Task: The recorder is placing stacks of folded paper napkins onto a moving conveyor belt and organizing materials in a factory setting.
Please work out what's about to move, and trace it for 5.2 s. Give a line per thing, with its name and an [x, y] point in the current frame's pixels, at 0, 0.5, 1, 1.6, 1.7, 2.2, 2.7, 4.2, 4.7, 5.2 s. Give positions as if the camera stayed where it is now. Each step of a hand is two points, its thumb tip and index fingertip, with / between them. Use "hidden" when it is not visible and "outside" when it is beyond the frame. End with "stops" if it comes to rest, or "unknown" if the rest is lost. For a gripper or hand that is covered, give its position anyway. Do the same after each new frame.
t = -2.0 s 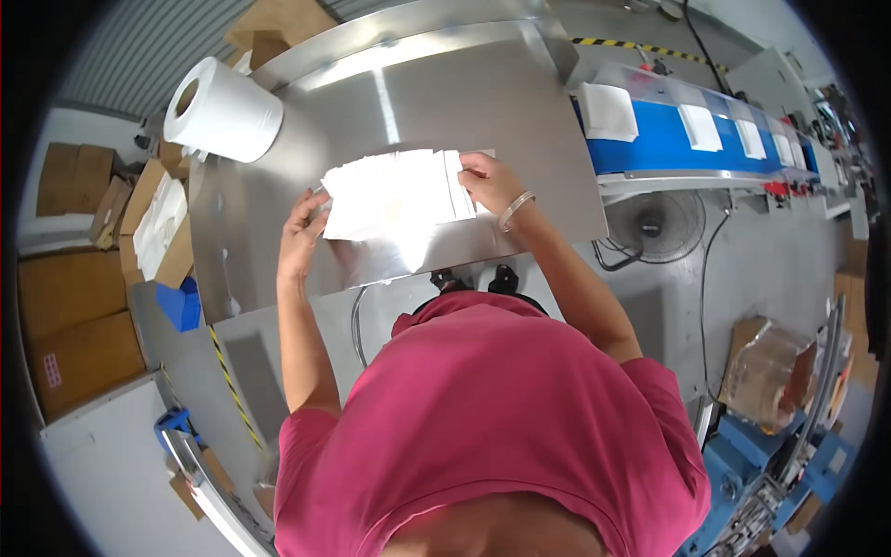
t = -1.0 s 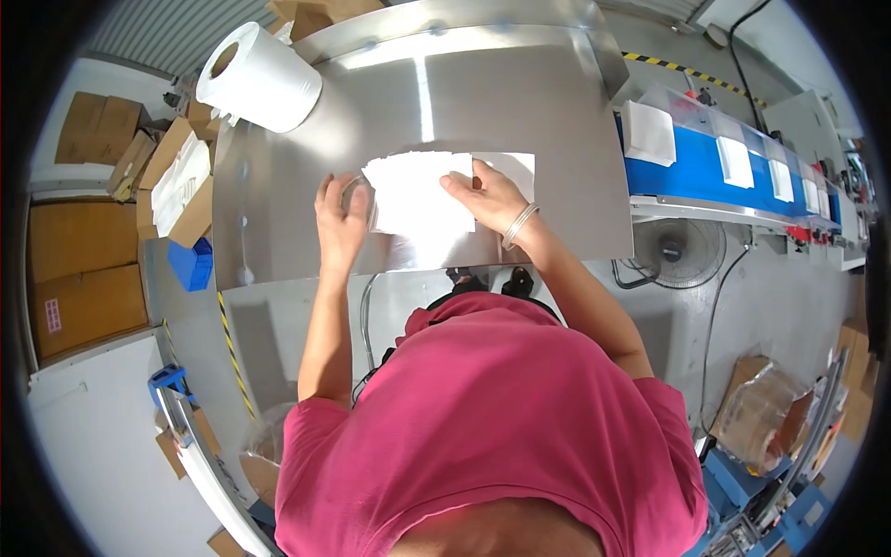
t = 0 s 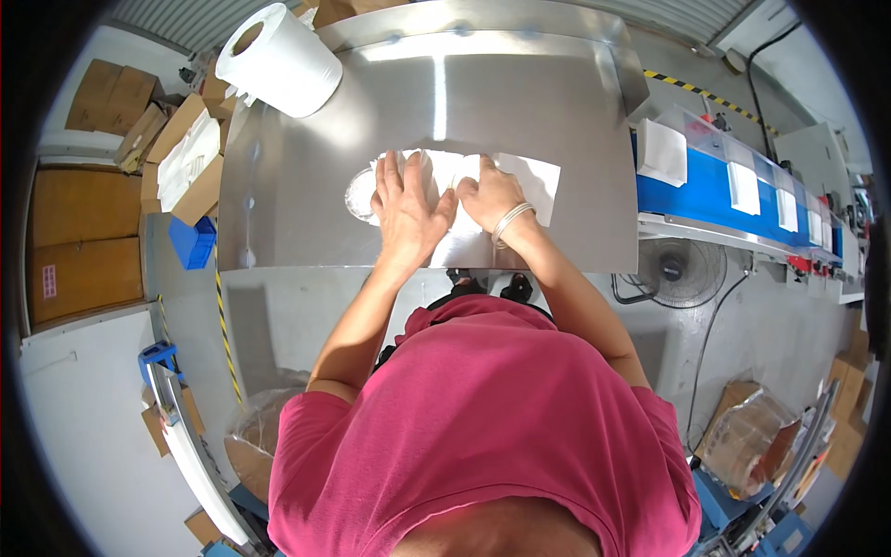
small fanned stack of white napkins: [437, 188] [436, 188] [437, 188] [433, 187] [434, 187] [427, 187] [427, 190] [491, 201] [491, 201] [501, 202]
left hand: [447, 196]/[415, 156] [449, 200]/[416, 160] [445, 197]/[442, 172] [448, 198]/[443, 178] [451, 201]/[444, 179] [458, 199]/[438, 175] [451, 195]/[433, 184] [412, 189]/[383, 162] [416, 183]/[390, 162] [507, 200]/[509, 172]
right hand: [464, 180]/[488, 157] [451, 176]/[480, 162] [467, 172]/[490, 145] [453, 175]/[482, 146] [452, 174]/[481, 147] [461, 173]/[464, 169] [520, 213]/[528, 182] [569, 215]/[589, 185] [560, 215]/[574, 193] [543, 207]/[546, 192]

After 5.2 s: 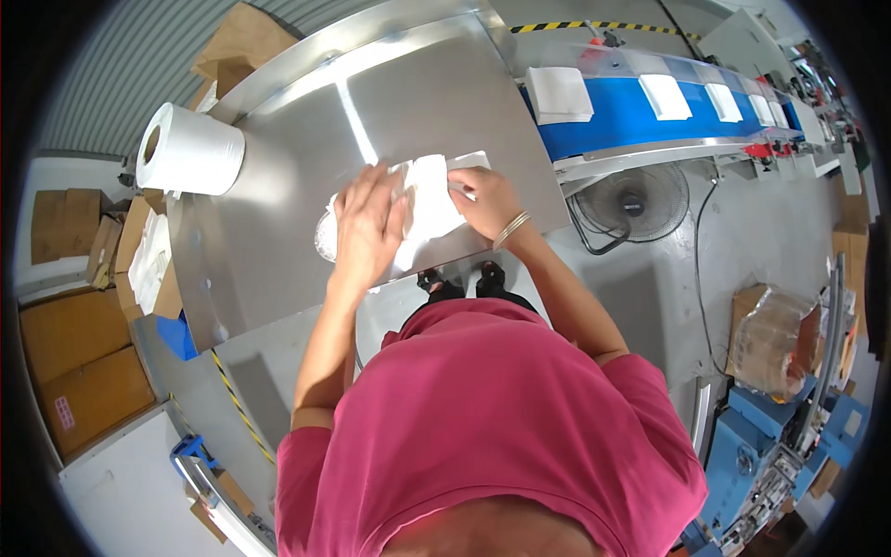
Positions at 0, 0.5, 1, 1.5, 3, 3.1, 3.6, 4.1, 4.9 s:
small fanned stack of white napkins: [408, 205] [392, 210] [389, 219] [384, 226] [393, 218] [395, 215] [409, 200] [426, 189] [426, 189]
left hand: [401, 203]/[394, 176] [408, 158]/[408, 151] [397, 165]/[399, 162] [407, 185]/[415, 169] [405, 190]/[409, 168] [405, 190]/[409, 167] [374, 184]/[371, 163] [344, 197]/[337, 187] [245, 386]/[254, 393]
right hand: [450, 194]/[449, 178] [420, 181]/[429, 174] [401, 194]/[419, 172] [393, 205]/[395, 169] [431, 195]/[435, 171] [432, 193]/[436, 170] [460, 171]/[460, 161] [557, 176]/[554, 171] [314, 316]/[305, 300]

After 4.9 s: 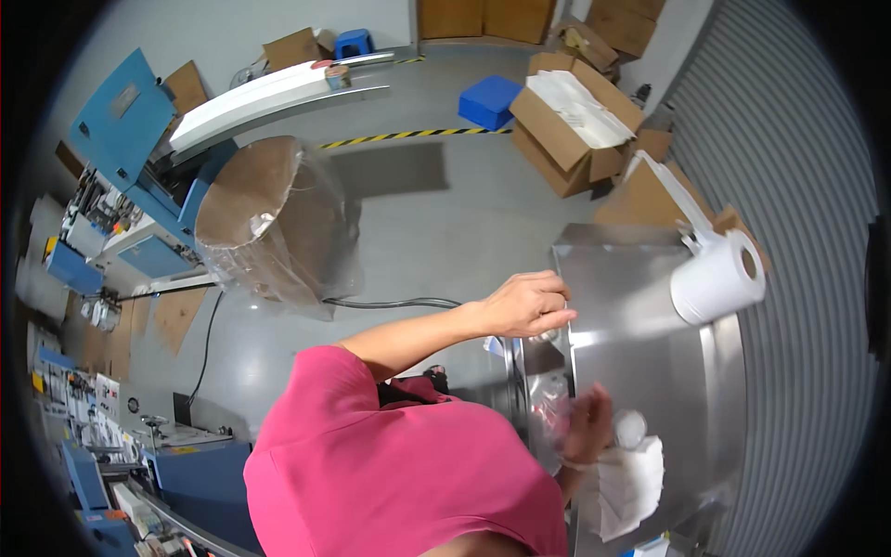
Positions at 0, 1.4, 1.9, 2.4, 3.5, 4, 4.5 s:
can with silvery foil top: [337, 77] [337, 77] [339, 78] [337, 82] [339, 104] [343, 84] [339, 77]
left hand: [570, 322]/[550, 316] [356, 94]/[347, 101] [328, 90]/[330, 104] [316, 96]/[322, 107] [317, 130]/[318, 137] [331, 114]/[334, 119] [324, 104]/[328, 117]
right hand: [587, 400]/[596, 389] [402, 110]/[402, 106] [425, 81]/[422, 79] [434, 66]/[427, 65] [365, 63]/[362, 65] [350, 71]/[343, 78] [339, 65]/[329, 64]

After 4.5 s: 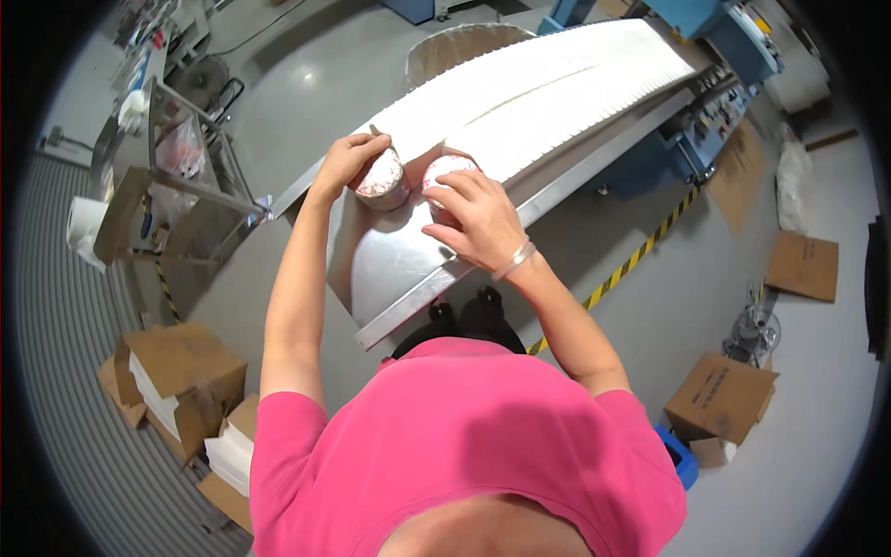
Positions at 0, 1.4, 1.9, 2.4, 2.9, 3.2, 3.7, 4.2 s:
long row of folded white napkins: [466, 97] [506, 73] [504, 74] [500, 73] [505, 86] [501, 74] [507, 74] [498, 80]
can with silvery foil top: [379, 177] [393, 255] stops
left hand: [384, 139]/[384, 147] [357, 145]/[371, 148] [363, 141]/[380, 144] [357, 135]/[376, 140] [369, 143]/[385, 146] [353, 142]/[374, 143] [363, 141]/[380, 145] [368, 146]/[374, 154]
right hand: [438, 227]/[437, 193] [575, 74]/[575, 62] [588, 42]/[588, 43] [586, 39]/[588, 41] [598, 45]/[598, 45] [589, 38]/[587, 39] [591, 45]/[591, 43] [573, 46]/[591, 53]

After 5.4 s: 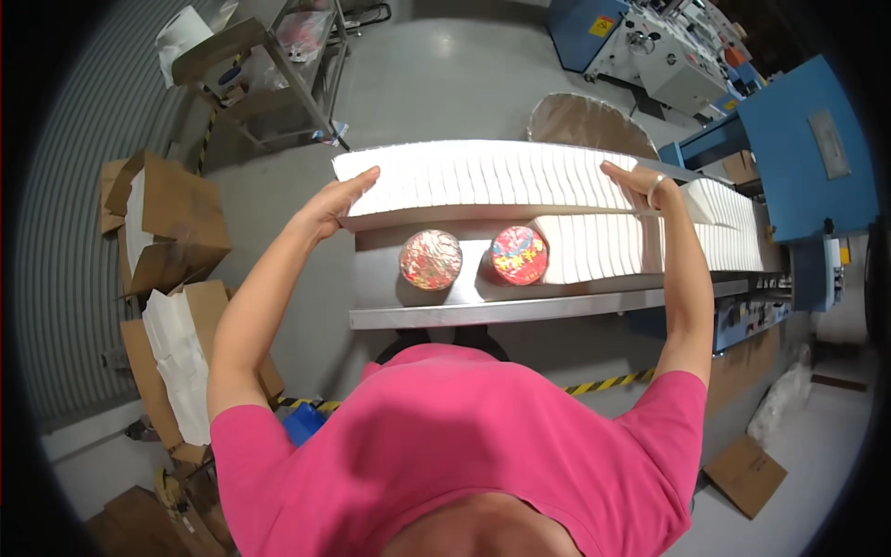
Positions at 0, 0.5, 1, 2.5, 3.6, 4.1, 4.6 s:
long row of folded white napkins: [487, 178] [482, 175] [458, 190] [283, 78] outside outside outside
left hand: [380, 170]/[378, 178] [403, 176]/[398, 168] [375, 207]/[366, 188] [210, 120]/[211, 103] outside outside outside/[212, 6]
right hand: [600, 163]/[617, 191] [577, 174]/[590, 190] [571, 184]/[573, 183] [377, 79]/[399, 68] outside outside outside

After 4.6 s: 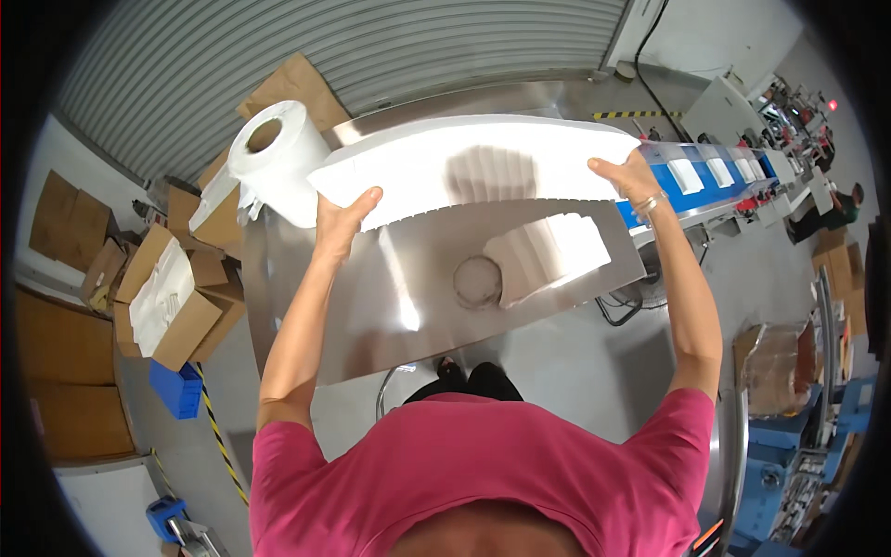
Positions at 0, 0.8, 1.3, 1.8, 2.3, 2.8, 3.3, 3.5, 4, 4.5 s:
long row of folded white napkins: [480, 164] [437, 147] [450, 139] [450, 136] [463, 131] [468, 129] [465, 134] [460, 134] [463, 124] [465, 121]
left hand: [376, 190]/[357, 172] [369, 139]/[369, 154] [378, 137]/[370, 150] [366, 137]/[342, 155] [339, 128]/[350, 138] [342, 119]/[354, 133] [322, 202]/[317, 218] [315, 208]/[274, 218] [319, 210]/[300, 217] [316, 208]/[305, 219]
right hand: [589, 161]/[595, 148] [518, 109]/[525, 114] [526, 97]/[553, 106] [539, 100]/[556, 74] [403, 158]/[392, 145] [369, 190]/[358, 181] [370, 197]/[364, 176] [369, 191]/[364, 173] [365, 188]/[366, 171] [372, 206]/[364, 189]

